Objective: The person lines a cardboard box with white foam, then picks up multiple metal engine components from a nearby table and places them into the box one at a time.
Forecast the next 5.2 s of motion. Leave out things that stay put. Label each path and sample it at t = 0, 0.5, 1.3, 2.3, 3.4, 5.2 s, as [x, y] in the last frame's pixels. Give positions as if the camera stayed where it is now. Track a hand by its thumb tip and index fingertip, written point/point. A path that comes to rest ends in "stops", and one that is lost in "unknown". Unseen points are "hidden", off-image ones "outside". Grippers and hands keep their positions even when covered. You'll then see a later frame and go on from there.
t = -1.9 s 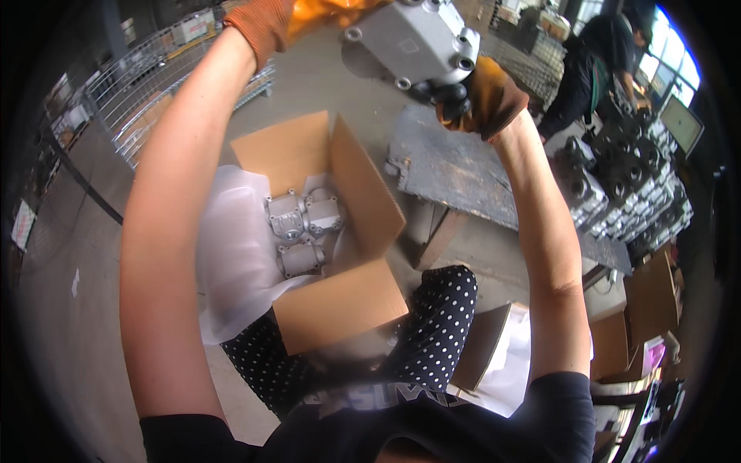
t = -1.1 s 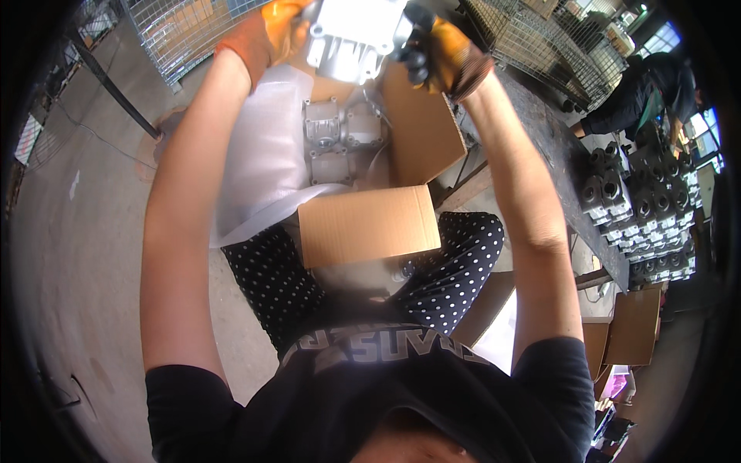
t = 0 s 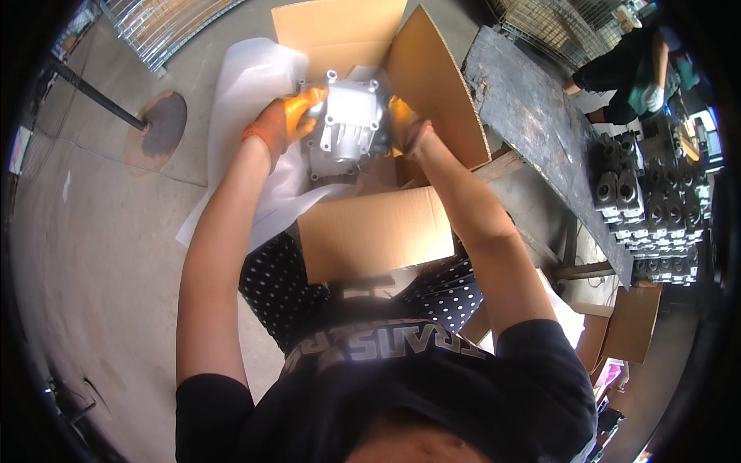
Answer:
silver metal engine component: [350, 118] [361, 145] [338, 44] [335, 96] [314, 85] [389, 170]
left hand: [319, 91]/[323, 95] [338, 111]/[343, 112] [291, 84]/[287, 47] [276, 86]/[303, 91] [272, 79]/[288, 72] [360, 193]/[360, 159]
right hand: [375, 94]/[353, 91] [367, 136]/[368, 121] [375, 29]/[370, 7] [365, 81]/[355, 54] [390, 164]/[375, 155] [370, 132]/[380, 137]

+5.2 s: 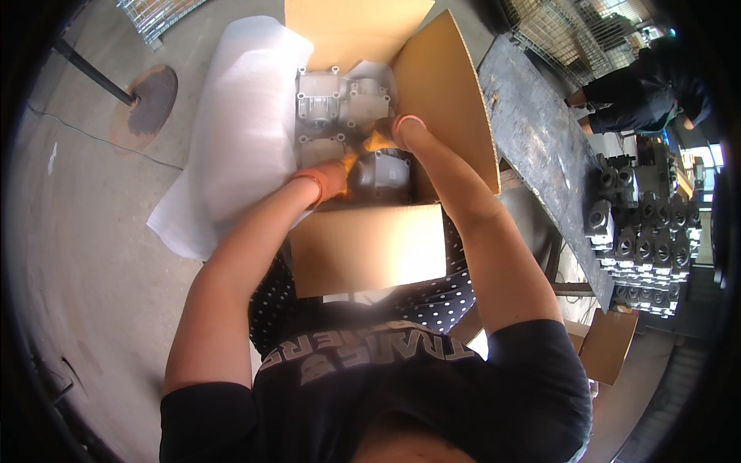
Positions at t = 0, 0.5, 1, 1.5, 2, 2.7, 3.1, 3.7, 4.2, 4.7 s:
white foam sheet: [241, 133] [241, 133] [241, 133] [241, 133] [241, 133] [241, 133] [208, 131] [403, 128] [434, 151] [457, 144]
left hand: [350, 195]/[353, 159] [340, 153]/[343, 133] [334, 155]/[341, 136] [333, 156]/[338, 129] [335, 162]/[340, 127] [170, 234]/[183, 244] [86, 163]/[99, 124] [487, 253]/[514, 241] [350, 91]/[348, 78] [387, 60]/[396, 60]
right hand: [367, 131]/[376, 136] [369, 147]/[373, 147] [371, 154]/[368, 146] [372, 157]/[376, 153] [379, 149]/[375, 145] [456, 108]/[434, 107] [461, 224]/[440, 215] [511, 207]/[517, 184] [448, 220]/[453, 170] [401, 220]/[409, 182]

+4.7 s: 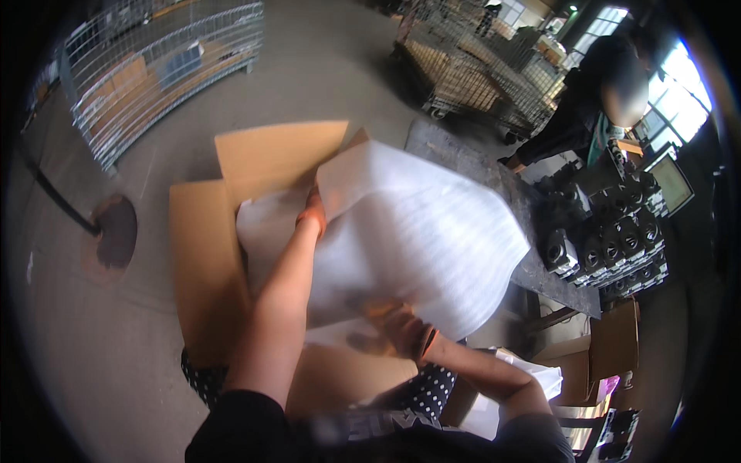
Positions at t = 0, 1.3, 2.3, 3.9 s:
white foam sheet: [394, 243] [387, 231] [391, 224] [378, 241]
left hand: [308, 184]/[318, 178] [337, 232]/[334, 215] [384, 216]/[379, 189] [360, 332]/[359, 312]
right hand: [355, 340]/[354, 303] [337, 321]/[344, 310] [383, 273]/[403, 250] [429, 295]/[432, 295]

